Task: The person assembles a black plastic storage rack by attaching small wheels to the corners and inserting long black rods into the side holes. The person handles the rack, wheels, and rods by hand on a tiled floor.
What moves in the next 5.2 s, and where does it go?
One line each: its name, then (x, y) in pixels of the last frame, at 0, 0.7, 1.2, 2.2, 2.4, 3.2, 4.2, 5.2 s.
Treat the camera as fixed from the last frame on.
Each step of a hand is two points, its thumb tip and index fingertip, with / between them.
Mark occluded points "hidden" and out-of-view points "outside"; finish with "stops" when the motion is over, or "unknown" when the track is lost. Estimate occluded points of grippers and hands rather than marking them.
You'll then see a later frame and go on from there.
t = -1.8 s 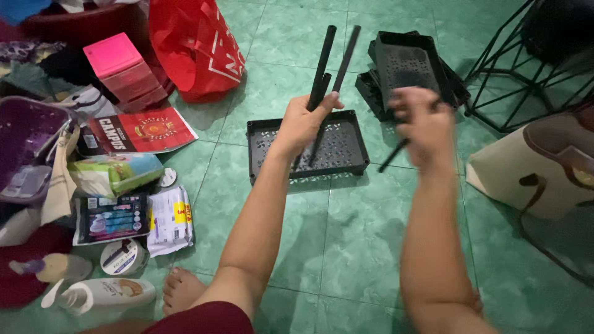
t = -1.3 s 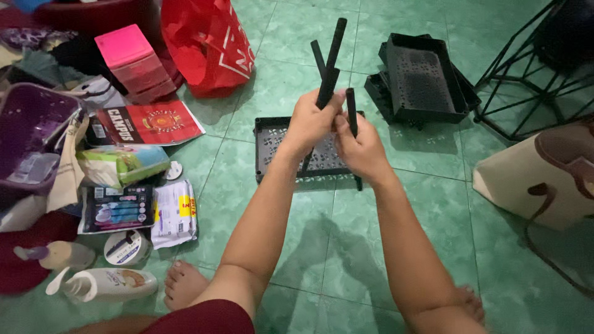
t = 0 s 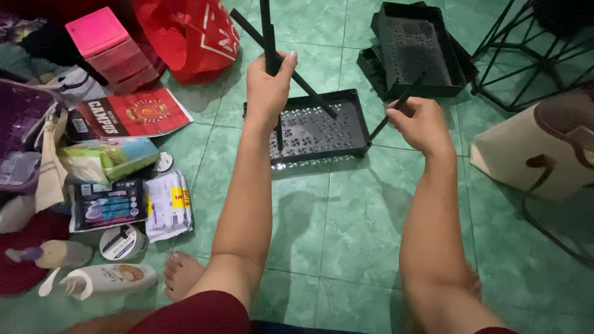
long black rod: (397, 107) (400, 107) (386, 113) (394, 116) (396, 113) (363, 86) (375, 55) (377, 82)
bunch of black rods: (274, 65) (271, 65) (261, 68) (202, 70) (192, 78) (230, 82) (274, 101) (319, 103)
left hand: (294, 55)/(292, 64) (292, 57)/(289, 66) (282, 58)/(279, 67) (215, 52)/(218, 63) (204, 60)/(212, 69) (239, 66)/(241, 78) (289, 87)/(287, 93) (329, 101)/(322, 99)
right hand: (389, 111)/(390, 109) (394, 111)/(395, 112) (383, 115)/(385, 113) (389, 117)/(391, 119) (388, 121)/(387, 119) (354, 92)/(355, 87) (365, 50)/(362, 59) (369, 87)/(379, 92)

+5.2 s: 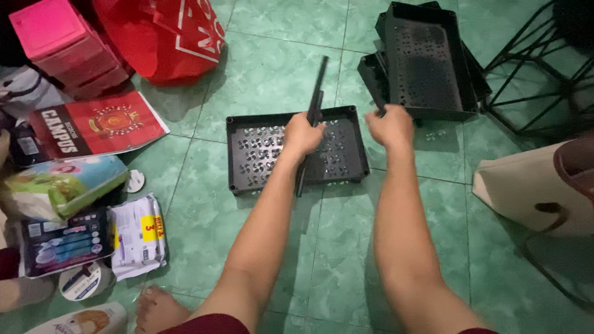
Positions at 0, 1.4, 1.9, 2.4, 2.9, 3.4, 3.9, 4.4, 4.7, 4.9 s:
long black rod: (380, 104) (427, 93) (376, 94) (347, 122) (366, 109) (429, 89) (414, 80) (411, 84) stops
bunch of black rods: (312, 125) (337, 220) (318, 210) (318, 210) (319, 211) (326, 211) stops
left hand: (323, 124)/(315, 120) (337, 230)/(337, 228) (332, 214)/(336, 206) (345, 228)/(341, 207) (358, 220)/(347, 211) (350, 126)/(357, 133) (341, 124)/(336, 132) (329, 90)/(332, 110) (329, 89)/(327, 108) (328, 89)/(326, 107)
right hand: (369, 109)/(381, 115) (419, 74)/(405, 91) (359, 89)/(348, 90) (325, 112)/(316, 110) (346, 99)/(336, 103) (462, 59)/(438, 68) (407, 67)/(394, 100) (419, 68)/(402, 100) stops

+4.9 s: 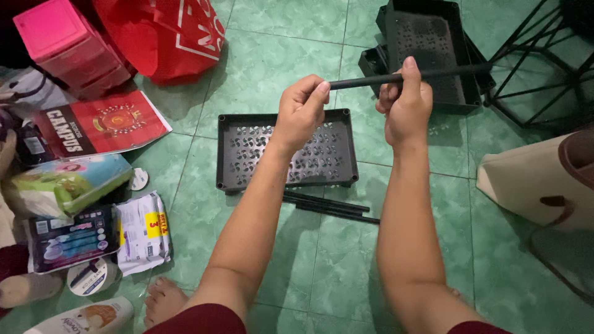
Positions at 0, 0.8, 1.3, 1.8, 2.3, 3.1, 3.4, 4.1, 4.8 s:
black perforated tray with wheels: (287, 150) (287, 150) (287, 150) (287, 147) (266, 72) (298, 57) (301, 59) (290, 62) (293, 59)
long black rod: (408, 76) (407, 78) (394, 97) (395, 98) (391, 67) (312, 120) (314, 123) (301, 128) (304, 136)
left hand: (326, 84)/(324, 102) (325, 110)/(314, 94) (312, 128)/(301, 98) (307, 115)/(314, 108) (282, 66)/(292, 30) (260, 67)/(254, 58) (270, 63)/(255, 56) (258, 50)/(234, 13) (261, 50)/(245, 24)
right hand: (413, 60)/(398, 95) (392, 69)/(386, 87) (376, 96)/(382, 102) (376, 96)/(374, 90) (389, 77)/(386, 57) (307, 113)/(297, 96) (306, 113)/(296, 96) (293, 125)/(285, 97) (289, 127)/(283, 99)

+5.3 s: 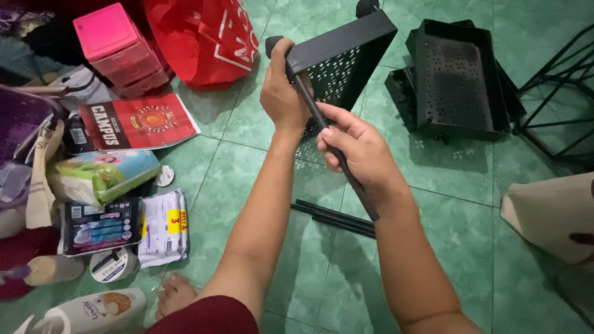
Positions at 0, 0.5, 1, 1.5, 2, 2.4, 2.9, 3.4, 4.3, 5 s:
black perforated tray with wheels: (334, 76) (339, 80) (336, 77) (341, 76) (357, 75) (285, 90) (307, 89) (310, 58) (319, 84) (285, 58)
long black rod: (336, 147) (332, 156) (336, 154) (332, 157) (336, 166) (341, 138) (346, 168) (355, 151) (351, 172) (285, 58)
left hand: (299, 66)/(290, 43) (308, 70)/(296, 49) (305, 67)/(293, 50) (313, 73)/(303, 54) (329, 71)/(315, 49) (307, 68)/(309, 36) (330, 71)/(334, 43) (330, 41)/(333, 12) (349, 63)/(351, 36) (222, 3)/outside
right hand: (326, 131)/(315, 107) (323, 134)/(314, 108) (324, 135)/(315, 132) (322, 138)/(312, 154) (327, 136)/(313, 151) (337, 125)/(335, 147) (348, 137)/(349, 169) (355, 124)/(344, 148) (359, 123)/(363, 167) (389, 99)/(368, 94)

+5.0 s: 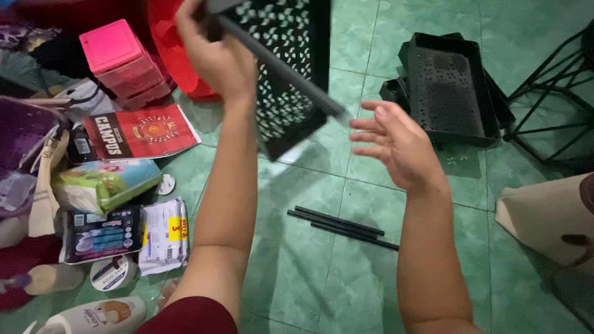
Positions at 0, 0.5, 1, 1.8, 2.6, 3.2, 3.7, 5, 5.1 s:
black perforated tray with wheels: (283, 70) (331, 120) (339, 137) (343, 130) (338, 125) (326, 113) (324, 128) (316, 129) (317, 127)
long black rod: (283, 70) (239, 76) (265, 107) (281, 68) (272, 65) (241, 99) (248, 108) (242, 104) (242, 104)
long black rod: hidden hidden hidden hidden hidden hidden hidden (347, 207) (367, 201)
left hand: (224, 20)/outside (263, 115)/(260, 114) (292, 136)/(272, 130) (293, 127)/(276, 121) (288, 115)/(270, 126) (270, 122)/(261, 119) (274, 136)/(257, 138) (320, 148)/(323, 157) (316, 147)/(319, 157)
right hand: (381, 106)/(362, 102) (389, 142)/(394, 138) (392, 153)/(399, 148) (409, 139)/(402, 143) (398, 139)/(394, 135) (380, 144)/(388, 126) (377, 146)/(380, 136) (329, 210)/(329, 202) (343, 206)/(340, 200)

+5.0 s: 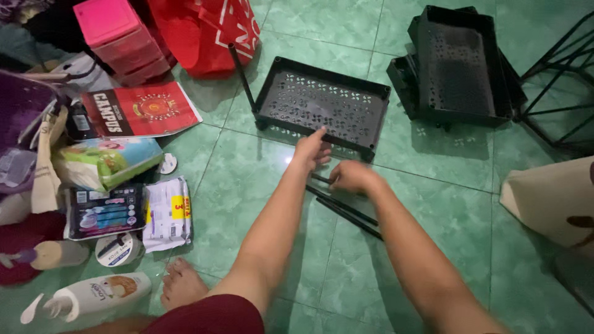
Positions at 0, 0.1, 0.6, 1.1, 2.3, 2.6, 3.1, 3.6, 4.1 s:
long black rod: (351, 187) (371, 182) (405, 119) (406, 96) (468, 90) (470, 90) (455, 65) (438, 73) (435, 67)
left hand: (325, 128)/(327, 138) (320, 127)/(323, 137) (385, 114)/(397, 139) (369, 122)/(373, 132) (403, 119)/(389, 133) (383, 95)/(366, 126) (368, 74)/(351, 112) (367, 76)/(343, 113) (356, 68)/(334, 104)
right hand: (333, 190)/(332, 183) (346, 187)/(344, 180) (436, 66)/(430, 98) (517, 43)/(503, 43) (462, 67)/(438, 83) (503, 50)/(462, 64) (372, 88)/(379, 80) (467, 54)/(454, 66) (444, 49)/(430, 64)

